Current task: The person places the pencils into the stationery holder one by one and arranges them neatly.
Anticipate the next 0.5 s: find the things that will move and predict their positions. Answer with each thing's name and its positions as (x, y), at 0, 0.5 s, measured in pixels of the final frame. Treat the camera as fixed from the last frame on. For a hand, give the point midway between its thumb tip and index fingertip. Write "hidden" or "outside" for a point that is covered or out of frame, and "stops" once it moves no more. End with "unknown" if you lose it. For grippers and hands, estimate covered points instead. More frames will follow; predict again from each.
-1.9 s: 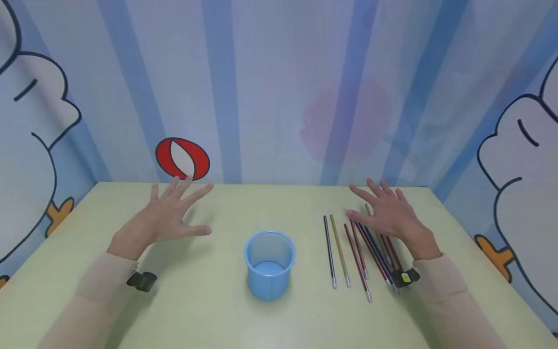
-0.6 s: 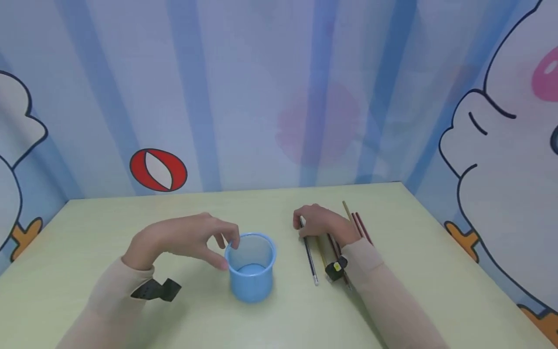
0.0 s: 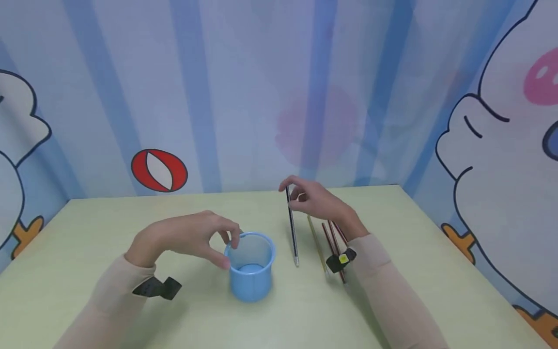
dark blue striped pencil: (292, 225) (294, 200)
right hand: (284, 196) (294, 168)

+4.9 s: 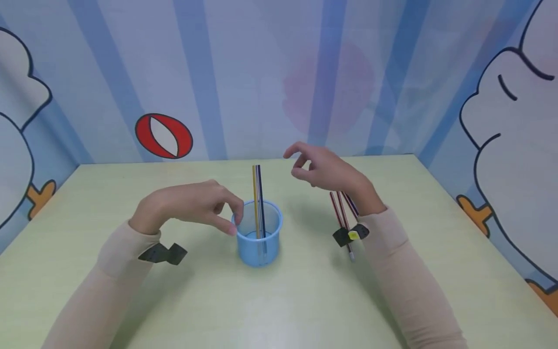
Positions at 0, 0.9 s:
right hand: (288, 167) (315, 199)

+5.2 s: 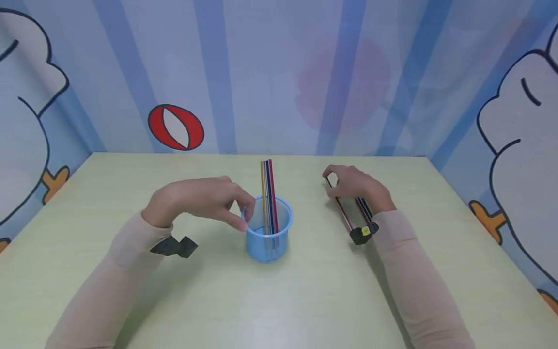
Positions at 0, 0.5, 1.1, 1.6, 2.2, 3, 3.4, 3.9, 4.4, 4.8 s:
red striped pencil: (342, 208) (309, 178) (280, 194) (265, 204) (265, 204) (265, 204) (265, 204) (265, 204) (265, 204) hidden
red striped pencil: (364, 217) (364, 217) (364, 217) (364, 217) (364, 217) (345, 203) (339, 165) (293, 171) (271, 201) (267, 198)
right hand: (321, 182) (310, 142) (278, 161) (292, 154) (336, 173) (325, 172) (334, 131) (300, 137) (269, 169) (308, 145)

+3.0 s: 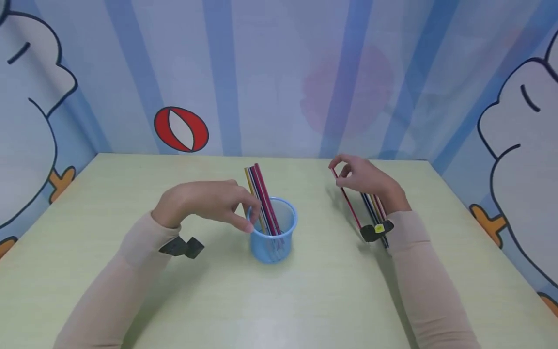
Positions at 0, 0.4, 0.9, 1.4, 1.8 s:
red striped pencil: (349, 205) (344, 168) (300, 173) (276, 202) (272, 199)
right hand: (328, 175) (339, 134) (306, 140) (274, 171) (313, 148)

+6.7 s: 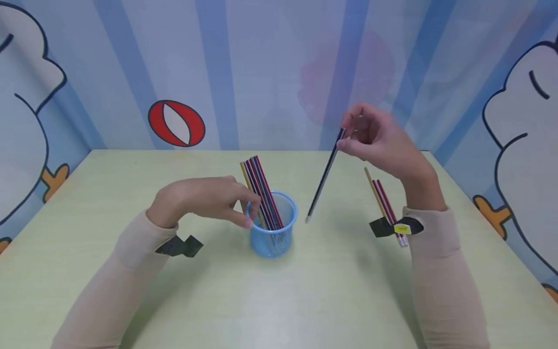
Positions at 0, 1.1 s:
dark blue striped pencil: (325, 174) (274, 195)
right hand: (336, 142) (290, 164)

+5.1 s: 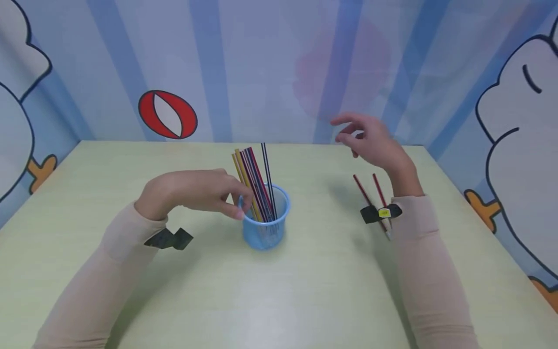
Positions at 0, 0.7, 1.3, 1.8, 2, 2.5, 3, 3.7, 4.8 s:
red striped pencil: (372, 207) (369, 207) (348, 170) (309, 144) (286, 167) (256, 190) (254, 191) hidden hidden
red striped pencil: (385, 206) (385, 206) (385, 206) (385, 206) (385, 206) (385, 206) (385, 206) (379, 202) (318, 141)
right hand: (328, 135) (346, 181) (340, 136) (324, 114) (292, 135) (253, 165) (322, 149) (355, 178) (335, 109)

